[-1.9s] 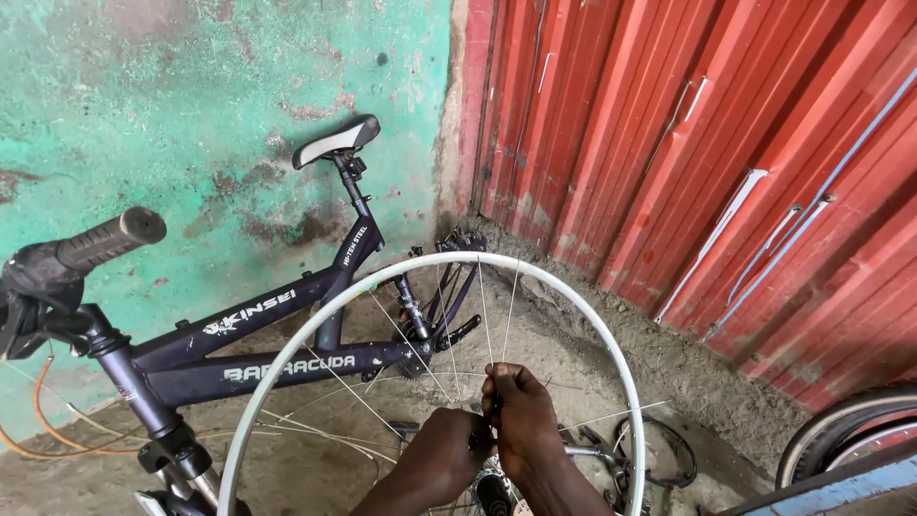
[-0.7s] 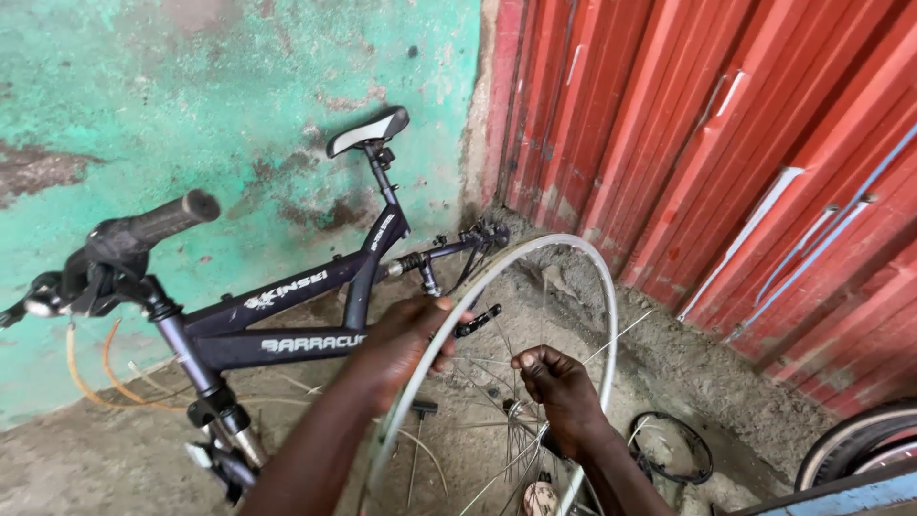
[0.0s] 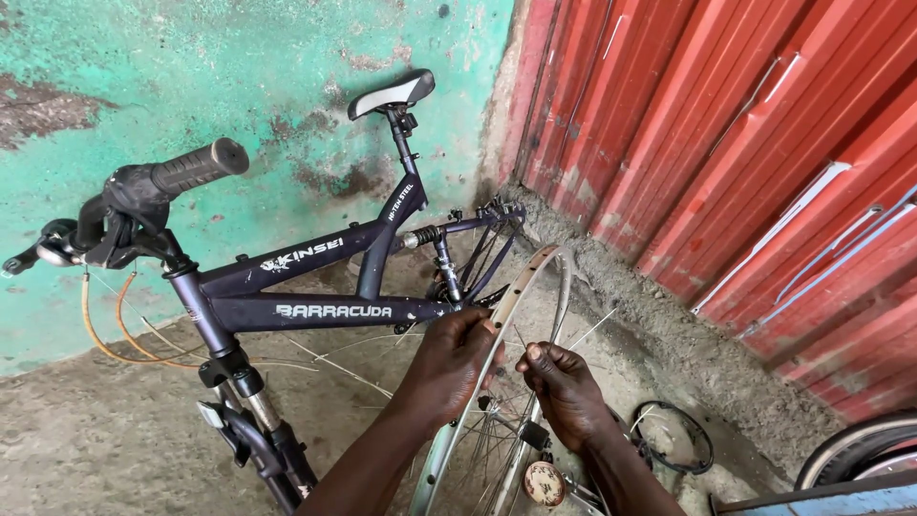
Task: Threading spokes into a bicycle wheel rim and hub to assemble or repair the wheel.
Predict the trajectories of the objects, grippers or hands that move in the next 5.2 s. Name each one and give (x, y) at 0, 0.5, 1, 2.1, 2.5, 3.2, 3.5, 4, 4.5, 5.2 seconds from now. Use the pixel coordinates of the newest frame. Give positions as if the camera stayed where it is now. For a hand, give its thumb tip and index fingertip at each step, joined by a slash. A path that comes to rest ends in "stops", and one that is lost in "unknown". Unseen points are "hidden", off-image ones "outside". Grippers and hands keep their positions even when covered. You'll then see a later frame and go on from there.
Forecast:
silver bicycle wheel rim with hub and spokes: (494, 394) (500, 386) (500, 390) (501, 400) (507, 422) (473, 440) (486, 409) (493, 393) (488, 402) (496, 404)
left hand: (493, 330)/(503, 336) (492, 348)/(486, 303) (503, 359)/(512, 354) (498, 344)/(507, 348) (482, 344)/(498, 336) (510, 397)/(501, 387) (509, 407)/(509, 367) (510, 398)/(511, 369) (497, 380)/(517, 377) (515, 389)/(525, 385)
right hand: (530, 355)/(526, 358) (520, 360)/(518, 369) (520, 361)/(514, 374) (516, 369)/(509, 382) (521, 365)/(510, 384) (573, 462)/(570, 473) (555, 481)/(552, 477) (544, 489)/(549, 489) (549, 488)/(549, 493) (539, 489)/(542, 486)

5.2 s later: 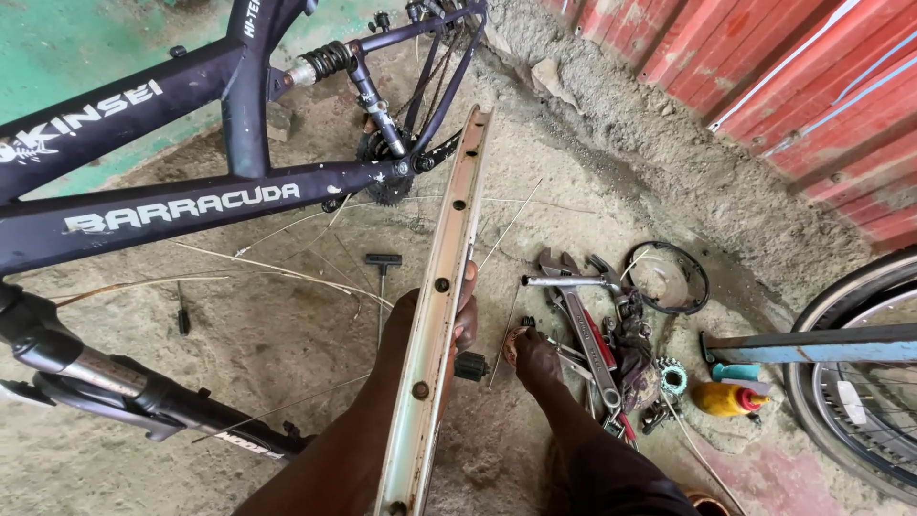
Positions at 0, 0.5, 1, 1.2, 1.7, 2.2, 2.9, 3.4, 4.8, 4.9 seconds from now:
silver bicycle wheel rim with hub and spokes: (434, 318) (439, 320) (435, 314) (435, 313) (442, 309) (465, 321) (456, 354) (453, 367) stops
left hand: (460, 292)/(475, 283) (450, 278)/(469, 285) (457, 284)/(474, 295) (465, 285)/(482, 279) (451, 298)/(476, 285) (468, 286)/(488, 300) (473, 285)/(510, 304) (484, 279)/(498, 320) (494, 266)/(491, 318) (494, 266)/(493, 317)
right hand: (516, 353)/(519, 349) (523, 354)/(525, 351) (519, 351)/(523, 352) (525, 344)/(522, 347) (534, 353)/(530, 342) (567, 274)/(562, 272) (509, 298)/(500, 298) (501, 283)/(500, 278) (506, 307)/(505, 293) (504, 304)/(513, 288)

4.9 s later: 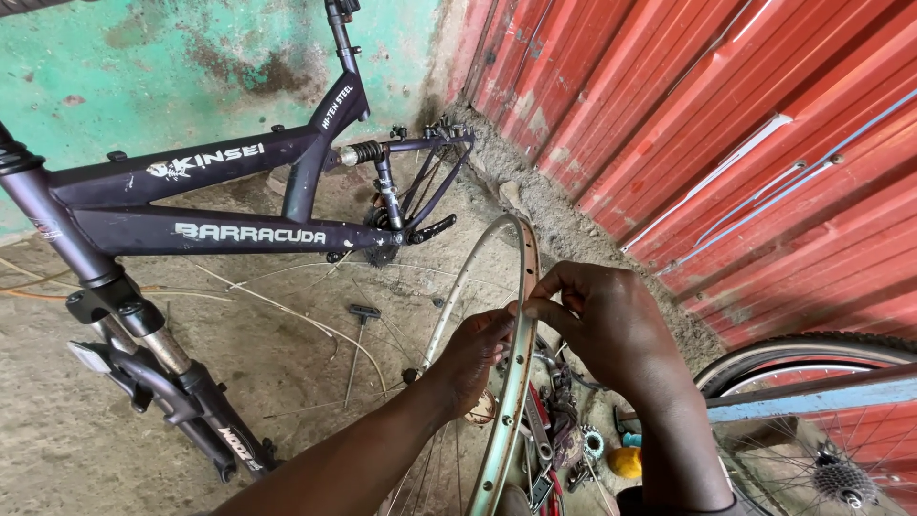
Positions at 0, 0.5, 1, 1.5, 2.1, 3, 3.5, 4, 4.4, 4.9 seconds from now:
right hand: (537, 314)/(542, 306) (546, 314)/(543, 299) (542, 315)/(545, 309) (552, 320)/(550, 313) (556, 313)/(560, 304) (545, 316)/(548, 308) (551, 322)/(546, 315) (553, 319)/(557, 312) (548, 322)/(551, 311) (551, 324)/(546, 315)

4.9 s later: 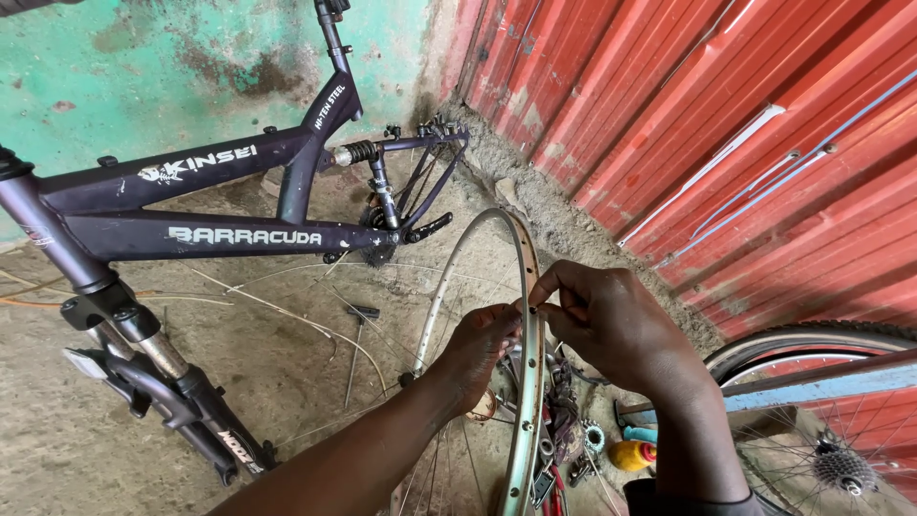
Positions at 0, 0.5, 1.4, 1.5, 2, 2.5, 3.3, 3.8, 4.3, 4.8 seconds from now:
silver bicycle wheel rim with hub and spokes: (481, 368) (483, 369) (498, 373) (501, 370) (498, 368) (494, 363) (503, 360) (496, 360) (496, 350) (494, 345)
left hand: (523, 298)/(513, 335) (522, 304)/(512, 338) (521, 340)/(542, 354) (523, 335)/(535, 349) (537, 366)/(543, 377) (524, 339)/(543, 351) (522, 333)/(529, 367) (522, 344)/(541, 362) (524, 358)/(538, 386) (529, 355)/(538, 385)
right hand: (546, 320)/(541, 311) (551, 306)/(558, 302) (531, 290)/(514, 311) (531, 284)/(517, 304) (549, 256)/(517, 288) (536, 292)/(512, 314) (551, 289)/(526, 308) (543, 296)/(518, 316) (548, 312)/(516, 333) (552, 307)/(519, 330)

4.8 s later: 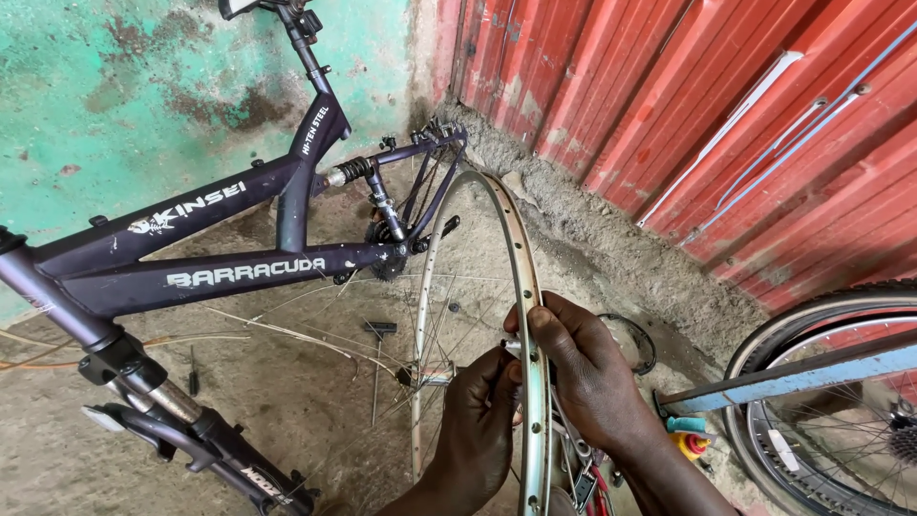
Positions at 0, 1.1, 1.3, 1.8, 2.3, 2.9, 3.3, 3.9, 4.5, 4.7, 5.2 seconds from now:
silver bicycle wheel rim with hub and spokes: (484, 355) (469, 374) (468, 373) (481, 373) (468, 370) (482, 373) (485, 373) (486, 378) stops
left hand: (520, 362)/(535, 392) (474, 325)/(490, 346) (475, 328)/(506, 333) (468, 342)/(491, 378) (467, 332)/(464, 373) (492, 336)/(491, 377) (499, 329)/(512, 354) (476, 308)/(504, 348) (492, 309)/(513, 330) (492, 308)/(511, 333) (493, 307)/(509, 338)
right hand: (540, 310)/(510, 337) (498, 379)/(503, 384) (497, 379)/(497, 400) (534, 350)/(481, 397) (575, 316)/(559, 311) (564, 267)/(555, 267) (533, 290)/(532, 286) (521, 306)/(516, 297) (517, 306)/(512, 297) (517, 307)/(513, 300) (516, 304)/(517, 303)

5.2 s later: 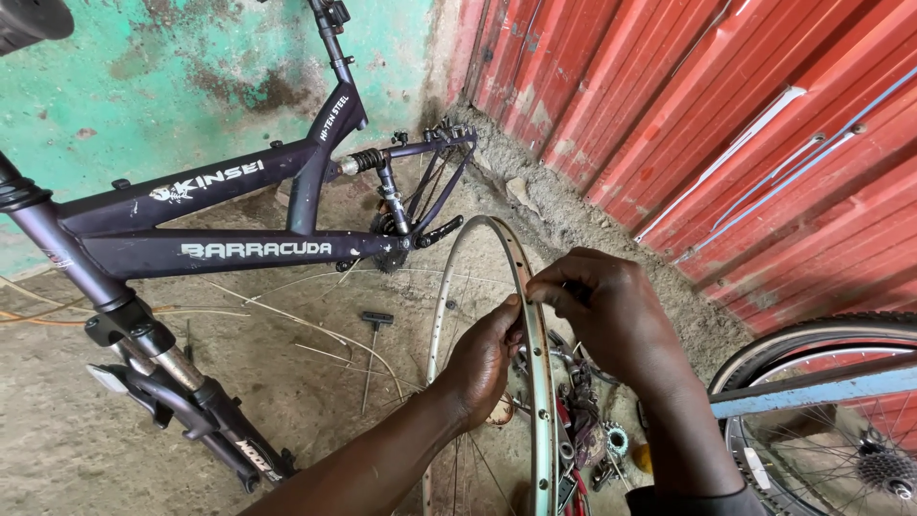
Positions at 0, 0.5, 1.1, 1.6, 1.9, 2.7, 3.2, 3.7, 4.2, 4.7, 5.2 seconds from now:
left hand: (508, 299)/(521, 330) (513, 303)/(522, 336) (514, 304)/(527, 340) (517, 306)/(528, 341) (514, 307)/(527, 344) (517, 287)/(547, 294) (523, 294)/(542, 321) (512, 306)/(537, 313) (504, 321)/(496, 357) (508, 314)/(505, 351) (503, 312)/(495, 347)
right hand: (536, 295)/(536, 294) (537, 310)/(547, 307) (541, 313)/(547, 303) (548, 311)/(549, 305) (547, 313)/(547, 313) (552, 297)/(545, 291) (557, 302)/(560, 302) (542, 306)/(544, 306) (544, 311)/(541, 299) (554, 304)/(547, 301) (534, 306)/(538, 303)

